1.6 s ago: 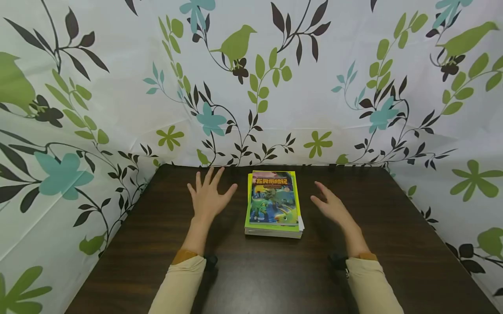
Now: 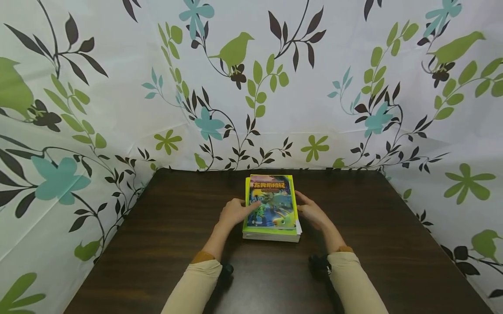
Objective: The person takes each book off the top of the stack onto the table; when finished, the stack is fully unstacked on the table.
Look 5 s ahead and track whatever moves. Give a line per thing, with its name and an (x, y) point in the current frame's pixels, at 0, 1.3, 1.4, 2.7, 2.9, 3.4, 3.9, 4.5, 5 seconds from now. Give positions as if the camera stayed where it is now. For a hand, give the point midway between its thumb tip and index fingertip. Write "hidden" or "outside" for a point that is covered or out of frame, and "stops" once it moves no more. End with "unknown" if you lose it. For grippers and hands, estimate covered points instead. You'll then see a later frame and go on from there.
dark blue comic book: (270, 202) (254, 203) (252, 203) (219, 199) (213, 197) (201, 197) (192, 199) (182, 196) (176, 197)
left hand: (250, 206) (234, 204) (232, 203) (195, 197) (189, 197) (176, 198) (166, 201) (156, 199) unknown

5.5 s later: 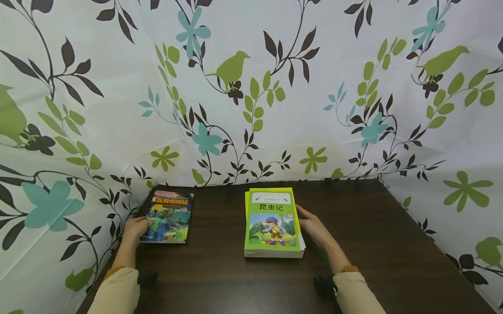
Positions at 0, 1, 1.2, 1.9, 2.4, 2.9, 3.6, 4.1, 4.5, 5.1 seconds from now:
left hand: (139, 221) (139, 226) (140, 224) (156, 211) (175, 204) (190, 204) (211, 209) (229, 217) (240, 218) (252, 223)

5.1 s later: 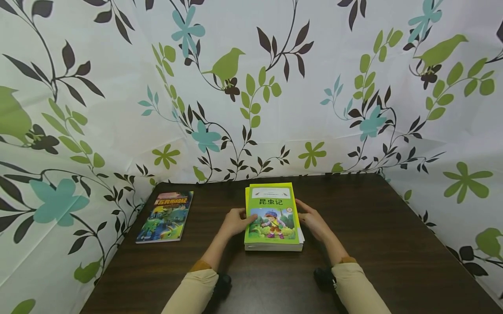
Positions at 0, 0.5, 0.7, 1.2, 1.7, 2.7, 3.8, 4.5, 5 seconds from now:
green book with cartoon child: (271, 213) (270, 214) (267, 216) (264, 216) (262, 216) (250, 213) (236, 206) (229, 206) (222, 206)
left hand: (251, 218) (249, 217) (247, 217) (242, 217) (240, 216) (227, 211) (214, 207) (205, 207) (197, 208)

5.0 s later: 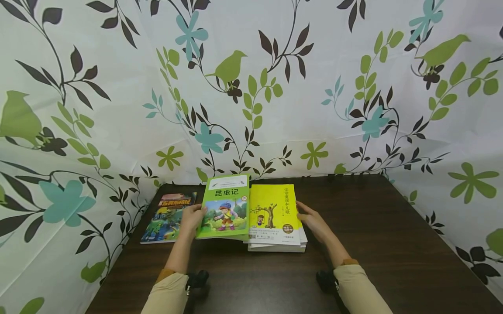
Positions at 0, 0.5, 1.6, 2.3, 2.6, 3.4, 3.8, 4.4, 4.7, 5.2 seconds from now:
green book with cartoon child: (225, 207) (220, 206) (220, 210) (220, 215) stops
left hand: (200, 208) (195, 207) (196, 211) (197, 217) (199, 215) (232, 209) (238, 211) (247, 214) stops

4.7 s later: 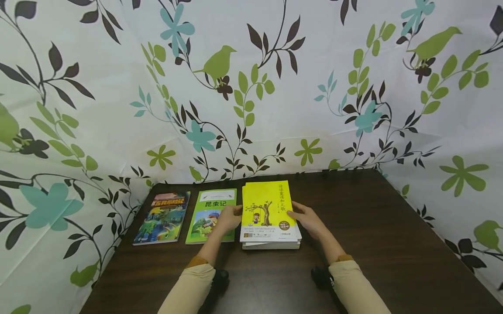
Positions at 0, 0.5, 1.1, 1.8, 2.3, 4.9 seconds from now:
yellow book with tree and swing: (268, 211) (272, 210) (278, 208) (282, 205) (291, 205) (327, 208)
right hand: (288, 209) (293, 208) (299, 203) (305, 199) (314, 198) (352, 205)

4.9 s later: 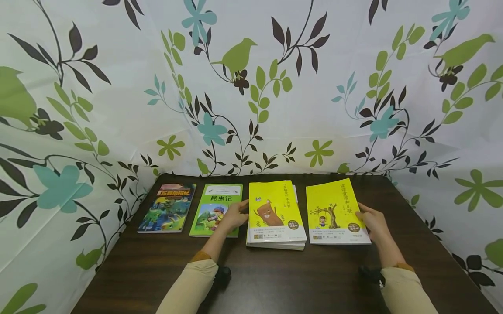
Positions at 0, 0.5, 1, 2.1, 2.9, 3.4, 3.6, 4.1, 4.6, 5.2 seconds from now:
yellow book with brown log character: (275, 211) (275, 211) (275, 211) (275, 211) (272, 209) (273, 209) (275, 210) (275, 209) (283, 208) (288, 208)
right hand: (360, 210) (357, 214) (357, 215) (311, 209) (295, 216) (296, 216) (296, 217) (301, 218) (307, 214) (312, 211)

